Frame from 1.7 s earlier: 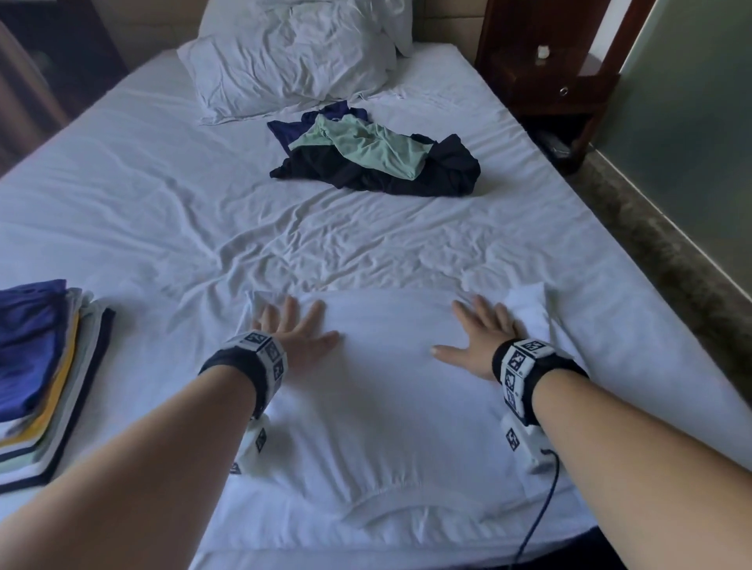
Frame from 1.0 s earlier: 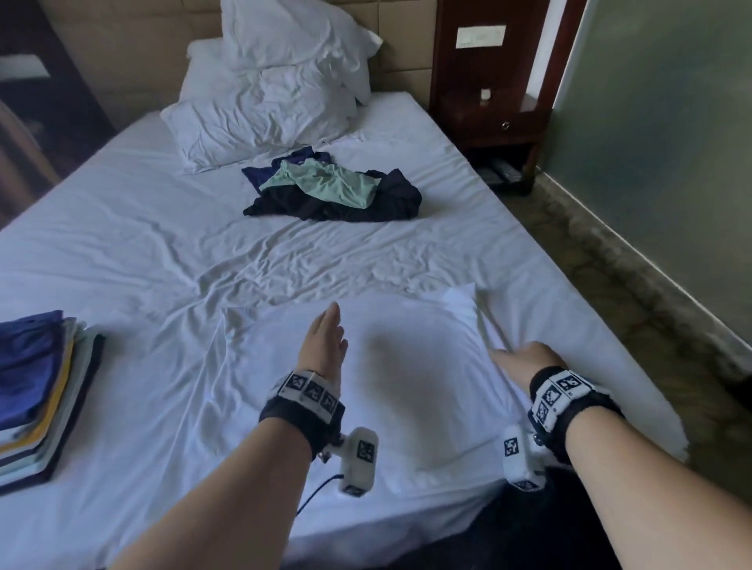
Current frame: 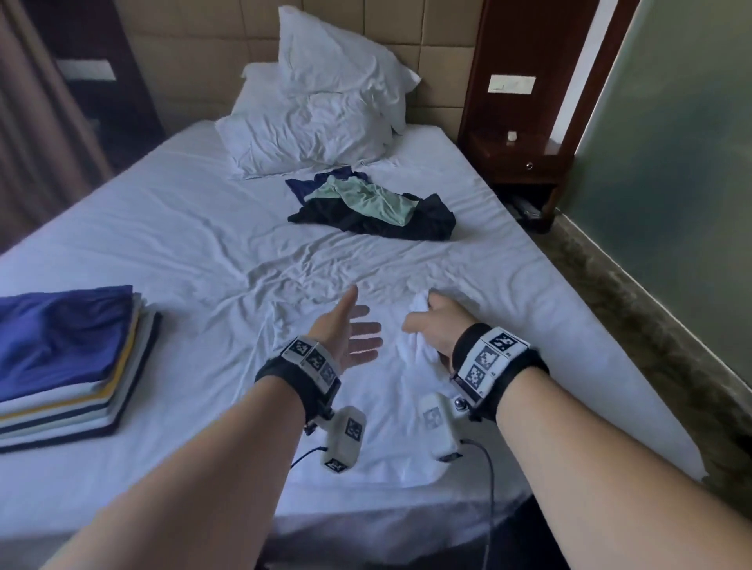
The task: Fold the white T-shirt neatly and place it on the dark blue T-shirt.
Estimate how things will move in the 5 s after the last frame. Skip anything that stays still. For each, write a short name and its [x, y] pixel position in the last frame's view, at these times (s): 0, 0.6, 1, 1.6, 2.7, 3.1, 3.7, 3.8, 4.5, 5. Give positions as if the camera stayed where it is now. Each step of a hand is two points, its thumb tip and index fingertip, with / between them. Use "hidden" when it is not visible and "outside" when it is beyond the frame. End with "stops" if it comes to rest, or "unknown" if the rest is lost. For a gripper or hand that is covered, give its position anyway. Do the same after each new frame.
white T-shirt: [376, 388] [302, 394] [302, 407] [306, 410] [336, 373] [320, 437] [333, 407] [333, 404] [161, 395] outside
left hand: [349, 287]/[364, 314] [250, 398]/[254, 400] [241, 402]/[245, 390] [256, 379]/[241, 392] [178, 313]/[171, 325] [193, 344]/[193, 349] [239, 401]/[217, 437] [244, 433]/[223, 462] outside outside
right hand: [394, 325]/[399, 318] [308, 387]/[309, 364] [278, 337]/[276, 331] [280, 315]/[296, 305] [438, 275]/[439, 266] [425, 357]/[426, 354] [419, 382]/[429, 401] [421, 401]/[434, 418] [279, 295]/[263, 303] [92, 256]/[88, 255]

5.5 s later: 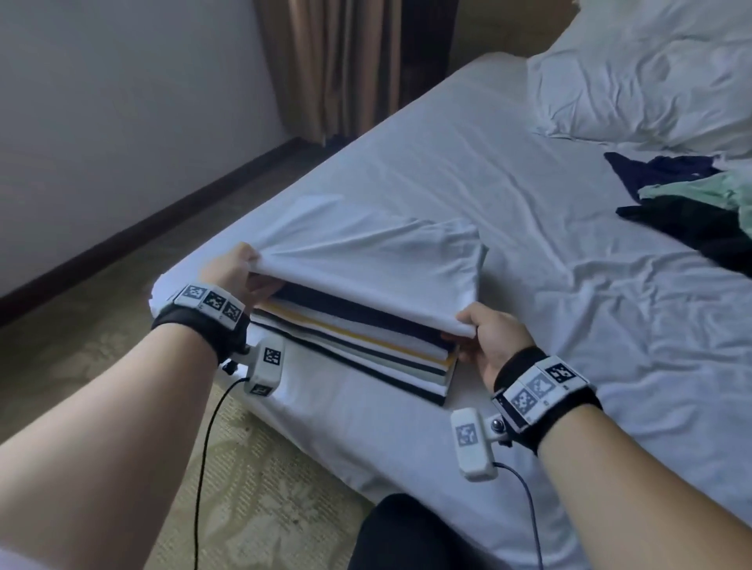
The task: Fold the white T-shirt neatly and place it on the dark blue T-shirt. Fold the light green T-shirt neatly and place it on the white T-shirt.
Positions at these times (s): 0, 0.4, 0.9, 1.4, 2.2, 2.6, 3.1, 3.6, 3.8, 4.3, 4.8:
light green T-shirt: [711, 192] [711, 192] [711, 192] [711, 192] [711, 192] [711, 192] [711, 192] [711, 192] [711, 192] [709, 218] [616, 295]
left hand: [259, 257]/[261, 254] [269, 248]/[250, 237] [263, 262]/[249, 256] [242, 267]/[239, 270] [372, 293]/[359, 256] [384, 308]/[363, 263] [631, 362]/[612, 290] [716, 410]/[709, 341] [704, 412]/[687, 348] [681, 405]/[669, 350] [686, 402]/[662, 360]
right hand: [454, 318]/[454, 321] [449, 317]/[464, 322] [415, 332]/[415, 312] [426, 318]/[426, 318] [399, 301]/[404, 259] [399, 306]/[405, 262] [733, 405]/outside outside outside outside [694, 382]/[693, 381]

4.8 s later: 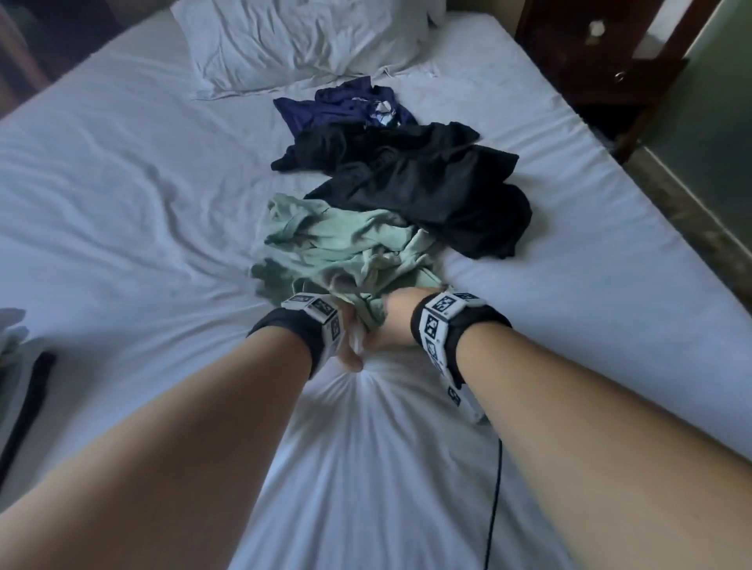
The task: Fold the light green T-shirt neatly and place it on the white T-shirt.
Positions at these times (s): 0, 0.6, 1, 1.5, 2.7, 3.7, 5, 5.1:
light green T-shirt: [347, 249] [390, 316] [417, 380] [401, 366] [419, 376] [430, 66] [548, 321] [515, 319]
left hand: [363, 368]/[352, 322] [360, 460]/[352, 425] outside/[389, 562] outside [491, 490]/[437, 428] unknown
right hand: [351, 349]/[369, 338] outside/[461, 556] outside outside/[475, 568] [585, 483]/[585, 503] unknown

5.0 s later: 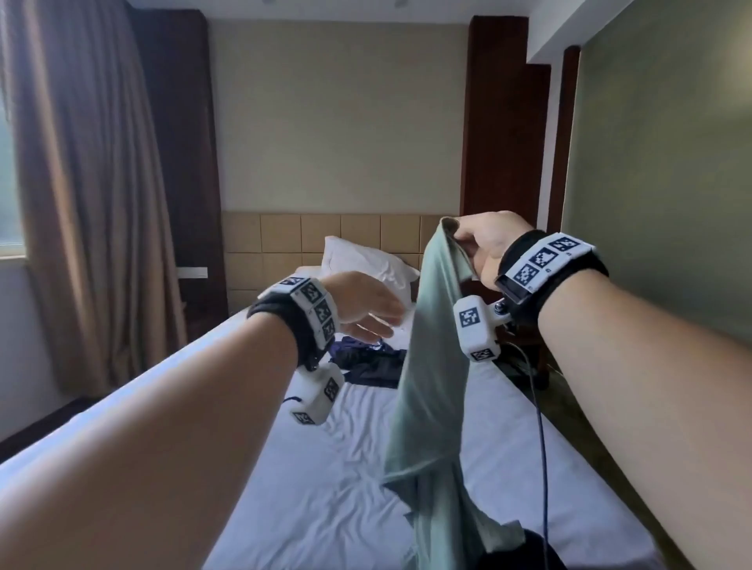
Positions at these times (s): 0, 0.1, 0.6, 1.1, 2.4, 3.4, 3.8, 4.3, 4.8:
light green T-shirt: [432, 400] [421, 398] [406, 364] [405, 376] [373, 411] [370, 441] [361, 470] [360, 498] [371, 479]
left hand: [405, 312]/[404, 317] [427, 332]/[423, 335] [345, 225]/[342, 229] [339, 274]/[339, 284] [322, 414]/[326, 415] [286, 468]/[279, 477] [267, 493]/[259, 492] [248, 502]/[231, 506] [346, 416]/[340, 420]
right hand: [459, 245]/[443, 235] [462, 248]/[439, 226] [524, 206]/[501, 200] [469, 260]/[463, 258] [439, 428]/[428, 427] [462, 471]/[467, 478] [462, 509]/[468, 510] [464, 550]/[476, 552] [471, 452]/[475, 456]

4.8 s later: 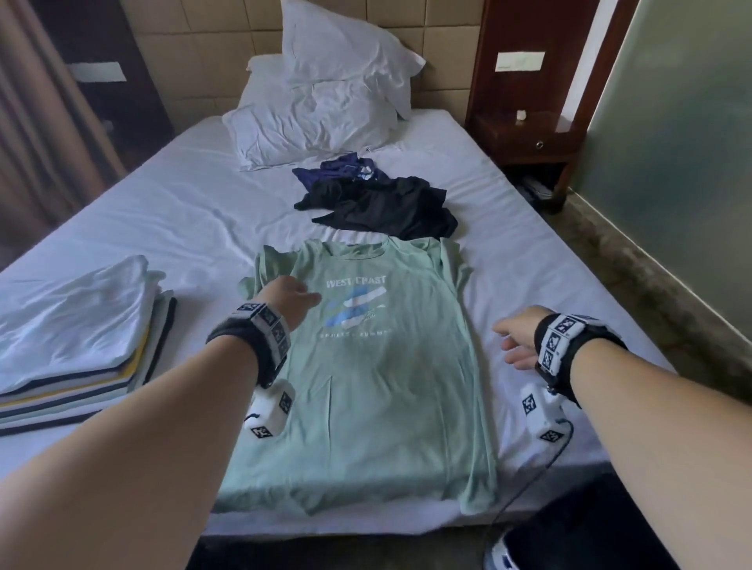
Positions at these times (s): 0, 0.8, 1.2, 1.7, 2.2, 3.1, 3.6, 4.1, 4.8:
light green T-shirt: [364, 370] [369, 327] [371, 322] [378, 316] [369, 336] [319, 332] [301, 316] [330, 333] [330, 333]
left hand: [324, 293]/[315, 297] [444, 265]/[424, 251] [468, 280]/[437, 253] [399, 273]/[376, 255] [384, 293]/[357, 270] [231, 271]/[230, 274] [256, 260]/[253, 253] [270, 319]/[270, 288] [277, 316]/[266, 284]
right hand: [499, 330]/[506, 336] [476, 243]/[480, 248] [516, 261]/[521, 265] [418, 225]/[422, 232] [403, 295]/[413, 272] [263, 276]/[270, 263] [289, 238]/[292, 260] [273, 317]/[303, 276] [281, 304]/[305, 271]

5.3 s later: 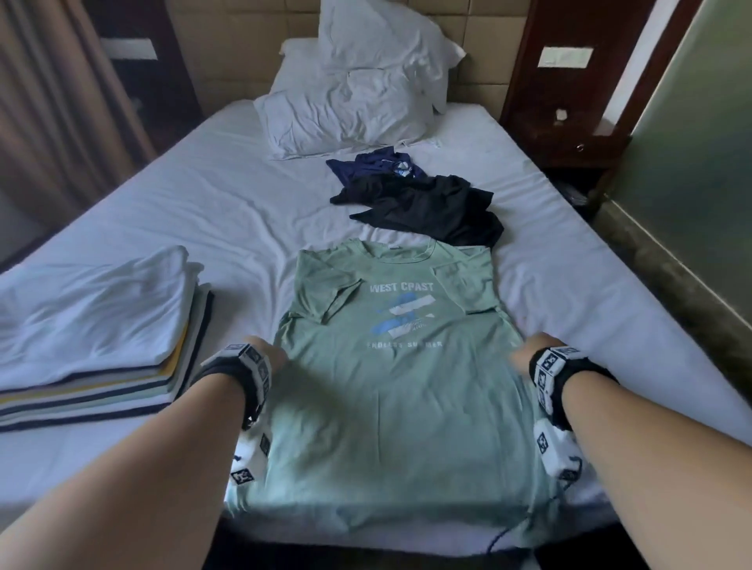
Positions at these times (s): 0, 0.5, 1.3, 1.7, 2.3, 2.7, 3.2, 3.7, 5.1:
light green T-shirt: [394, 376] [410, 398] outside [417, 488] [398, 365] [393, 338] [397, 339] [397, 339] [398, 331]
left hand: [282, 360]/[264, 366] [251, 495]/[238, 490] outside [166, 470]/[188, 454] [270, 287]/[274, 291] [289, 257]/[298, 258] [325, 301]/[314, 297] [359, 395]/[327, 341] [301, 381]/[325, 339]
right hand: [514, 353]/[526, 361] [574, 461]/[581, 472] outside [685, 499]/[673, 494] [537, 303]/[531, 291] [510, 261]/[503, 258] [478, 328]/[476, 315] [481, 417]/[484, 357] [508, 379]/[483, 357]

